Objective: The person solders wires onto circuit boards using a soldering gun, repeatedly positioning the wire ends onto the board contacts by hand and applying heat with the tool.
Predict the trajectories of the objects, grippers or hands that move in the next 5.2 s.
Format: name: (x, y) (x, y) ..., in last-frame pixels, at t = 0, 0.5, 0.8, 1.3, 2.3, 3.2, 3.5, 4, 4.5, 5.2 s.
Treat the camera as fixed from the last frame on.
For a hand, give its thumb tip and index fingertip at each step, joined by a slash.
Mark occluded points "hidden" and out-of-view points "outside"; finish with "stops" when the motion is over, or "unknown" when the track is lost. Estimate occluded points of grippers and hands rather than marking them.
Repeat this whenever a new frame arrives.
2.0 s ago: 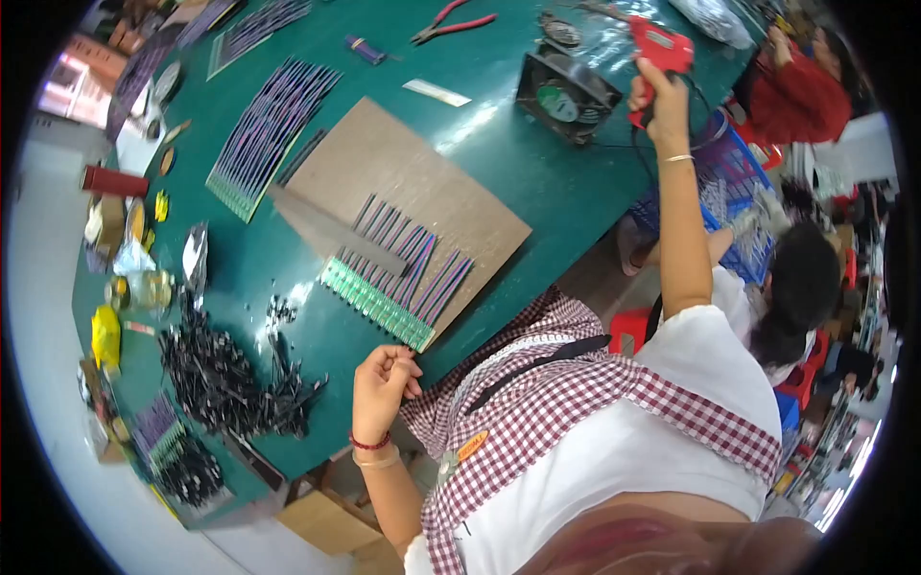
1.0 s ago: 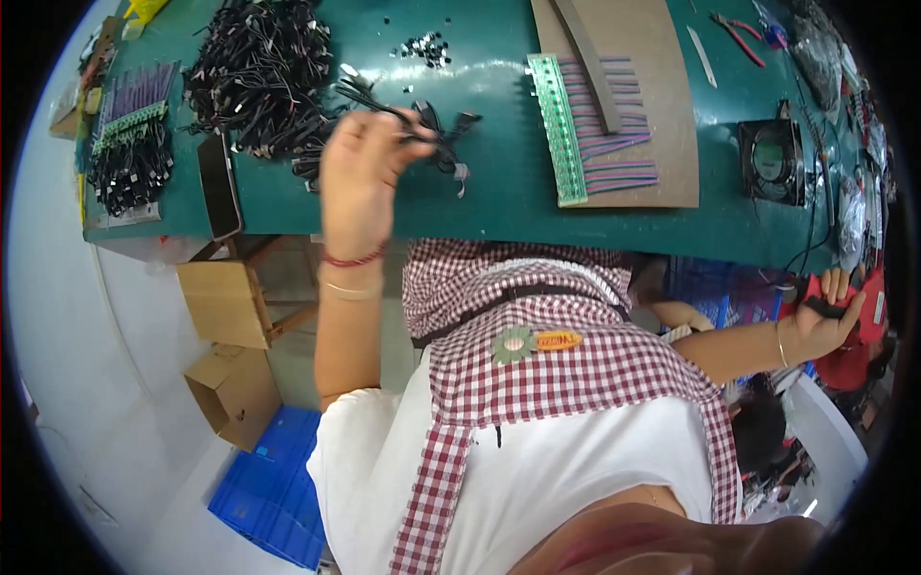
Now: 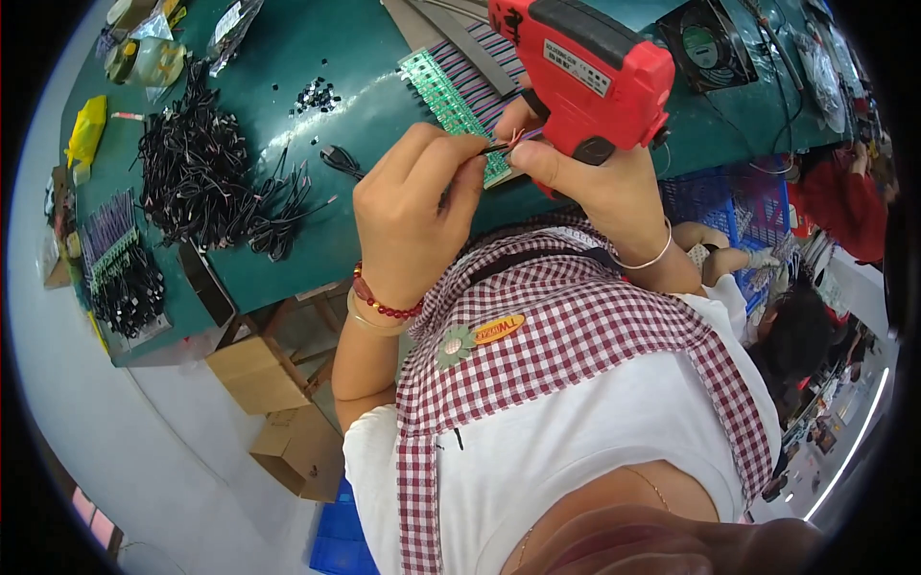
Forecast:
red soldering gun: (587, 79) (625, 131) (655, 192) (647, 219) (644, 225) (653, 226) (652, 229) (646, 232) (646, 235) (670, 221)
black USB cable: (453, 180) (436, 197) hidden hidden (452, 147) (387, 156) (386, 158) (386, 147) stops
left hand: (476, 158)/(473, 146) (469, 186)/(462, 180) (466, 184)/(462, 179) (468, 177)/(470, 166) stops
right hand: (520, 146)/(516, 120) (561, 177)/(559, 148) (627, 225)/(612, 200) (615, 253)/(612, 229) (610, 263)/(611, 239) (618, 264)/(619, 237) (617, 267)/(618, 240) (612, 269)/(612, 245) (611, 272)/(612, 247) (633, 252)/(626, 222)

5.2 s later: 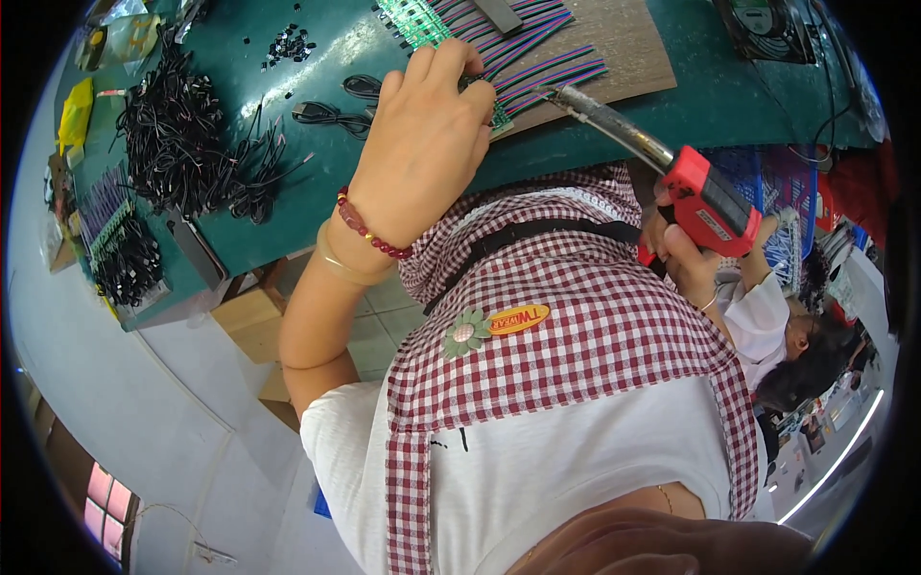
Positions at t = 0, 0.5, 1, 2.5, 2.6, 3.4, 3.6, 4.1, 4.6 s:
red soldering gun: (708, 204) (738, 186) (626, 82) (705, 145) (704, 157) (665, 197) (677, 198) (687, 200) (666, 203)
black USB cable: hidden hidden (470, 163) (448, 138) (451, 138) (364, 162) (364, 162) (354, 148) hidden
left hand: (475, 121)/(473, 114) (421, 182)/(437, 165) (495, 142)/(501, 126) (460, 126)/(455, 119) (461, 127)/(456, 120) (459, 119)/(459, 108) (460, 118)/(460, 107) (454, 124)/(457, 116) (470, 115)/(470, 108)
right hand: (662, 232)/(657, 195) (698, 209)/(685, 174) (548, 147)/(555, 92) (653, 169)/(647, 128) (656, 184)/(648, 143) (624, 229)/(626, 198) (627, 233)/(631, 203) (636, 233)/(640, 208) (625, 237)/(630, 214)

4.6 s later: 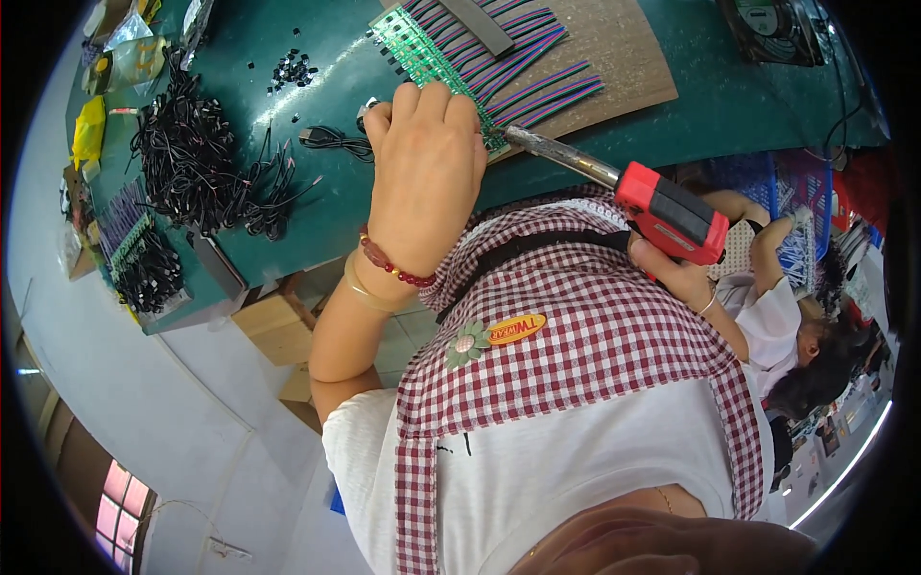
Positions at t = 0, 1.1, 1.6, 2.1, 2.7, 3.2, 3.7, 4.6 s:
red soldering gun: (669, 214) (666, 217) (685, 214) (681, 214) (722, 191) (754, 156) (761, 139) (667, 34)
black USB cable: (340, 141) (340, 141) (340, 141) (340, 141) (340, 141) (340, 141) (293, 188) (426, 196)
left hand: (468, 134)/(468, 128) (470, 138)/(468, 134) (471, 138)/(466, 135) (469, 137)/(464, 134) (397, 167)/(390, 135) (310, 188)/(291, 164) (335, 166)/(324, 154) (490, 155)/(491, 167)
right hand: (628, 249)/(633, 226) (626, 252)/(630, 230) (638, 250)/(640, 226) (633, 248)/(636, 228) (673, 217)/(666, 180) (708, 187)/(697, 142) (701, 170)/(691, 117) (567, 117)/(576, 37)

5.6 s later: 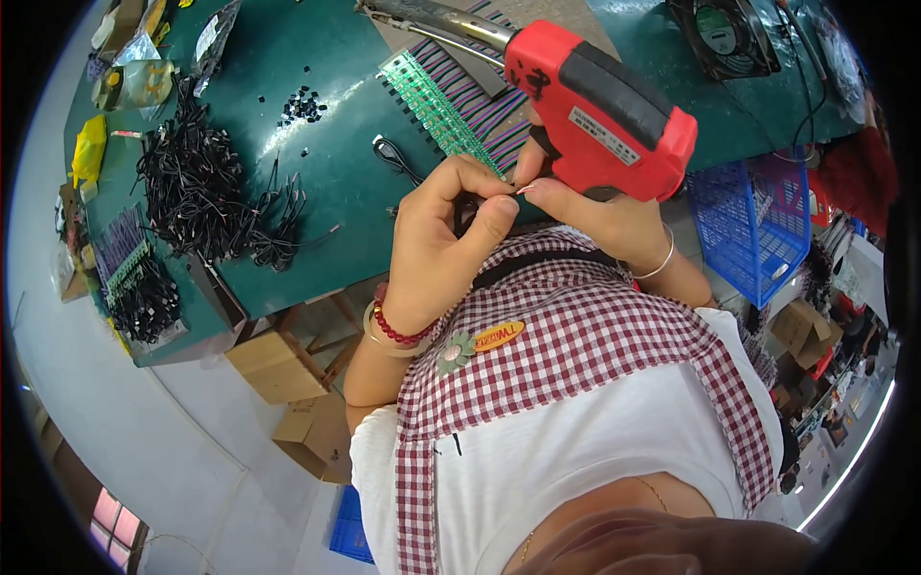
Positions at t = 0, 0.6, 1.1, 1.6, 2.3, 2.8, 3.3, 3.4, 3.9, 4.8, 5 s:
red soldering gun: (597, 118) (645, 109) (651, 204) (651, 215) (650, 215) (659, 216) (655, 221) (658, 221) (687, 194) (652, 215) (645, 218)
black USB cable: (465, 210) (427, 192) (441, 182) (446, 177) (450, 177) (452, 175) (453, 175) (453, 174) (463, 166) (455, 170) (456, 170)
left hand: (512, 202)/(500, 195) (451, 181)/(444, 173) (453, 170)/(442, 169) (454, 170)/(443, 170) (454, 167)/(444, 169) (454, 167)/(444, 169) (454, 167)/(443, 169) (454, 165)/(445, 165) (468, 149)/(465, 146) (457, 161)/(446, 159) (455, 161)/(445, 157)
right hand: (529, 188)/(526, 165) (571, 165)/(569, 118) (619, 239)/(611, 211) (613, 253)/(614, 229) (613, 253)/(613, 226) (618, 251)/(618, 218) (622, 253)/(621, 221) (623, 251)/(622, 222) (644, 222)/(641, 193) (616, 253)/(616, 234) (612, 254)/(612, 232)

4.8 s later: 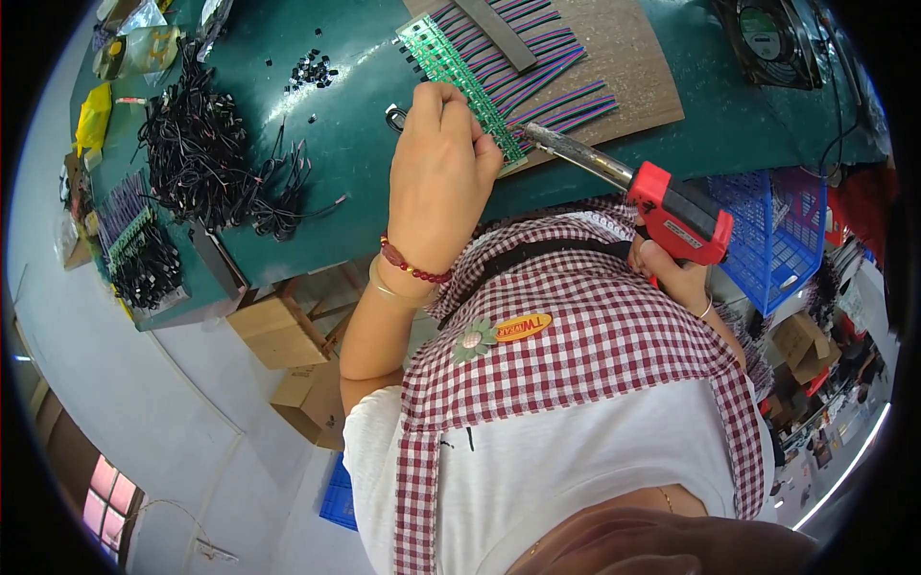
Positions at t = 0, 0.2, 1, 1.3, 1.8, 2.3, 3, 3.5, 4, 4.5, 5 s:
red soldering gun: (678, 214) (670, 217) (685, 218) (714, 203) (743, 140) (640, 92) (622, 82) (672, 85) (680, 184) (669, 203) (682, 209)
black USB cable: (476, 147) (478, 147) (478, 145) (448, 149) (395, 156) (395, 156) (395, 156) hidden hidden hidden hidden
black USB cable: (281, 221) (281, 221) (281, 221) (281, 221) (308, 195) (461, 181) (478, 171) (436, 146) (451, 147) (458, 137) (460, 136)
left hand: (479, 136)/(466, 133) (476, 137)/(465, 131) (478, 135)/(468, 128) (475, 146)/(464, 131) (344, 177)/(337, 175) (511, 154)/(512, 159) (516, 148)/(503, 148) (465, 126)/(462, 127) (467, 129)/(455, 131) (465, 125)/(456, 124) (466, 121)/(452, 128)
right hand: (636, 248)/(638, 229) (632, 249)/(634, 226) (639, 251)/(639, 227) (667, 229)/(664, 198) (692, 175)/(681, 131) (545, 151)/(544, 116) (549, 152)/(550, 127) (592, 150)/(598, 89) (646, 221)/(635, 191) (627, 240)/(629, 213) (632, 244)/(636, 216)

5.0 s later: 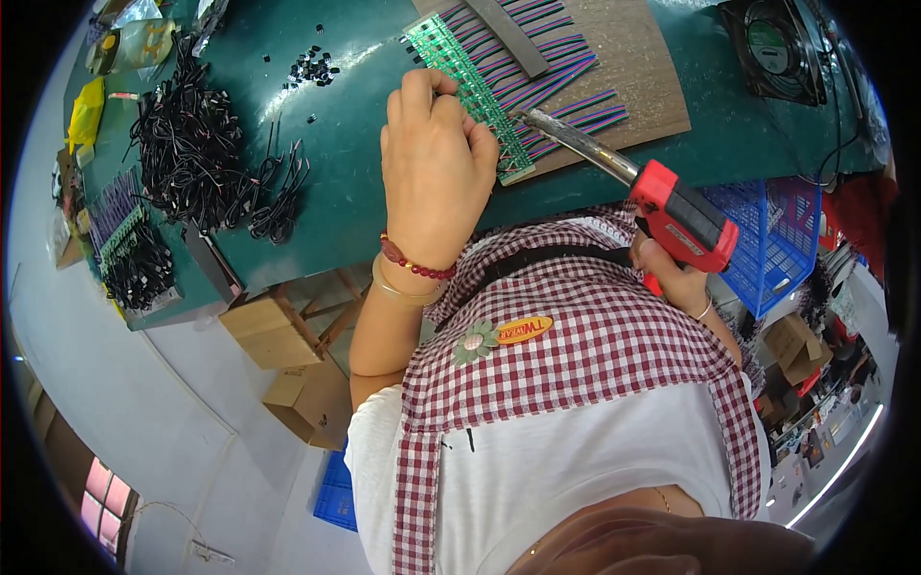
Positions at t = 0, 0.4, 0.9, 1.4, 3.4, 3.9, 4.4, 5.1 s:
red soldering gun: (682, 217) (695, 209) (701, 201) (687, 210) (671, 218) (664, 223) (674, 225) (665, 225)
black USB cable: (469, 141) (477, 133) (492, 135) (469, 135) (469, 133) (474, 131) stops
left hand: (473, 125)/(458, 132) (476, 122)/(468, 116) (491, 115)/(489, 115) (483, 133)/(469, 131) (477, 131)/(468, 127) stops
right hand: (632, 251)/(637, 223) (645, 238)/(647, 201) (654, 224)/(651, 188) (641, 242)/(642, 213) (626, 256)/(628, 232) (621, 262)/(623, 237) (627, 257)/(631, 227) (620, 258)/(625, 228)

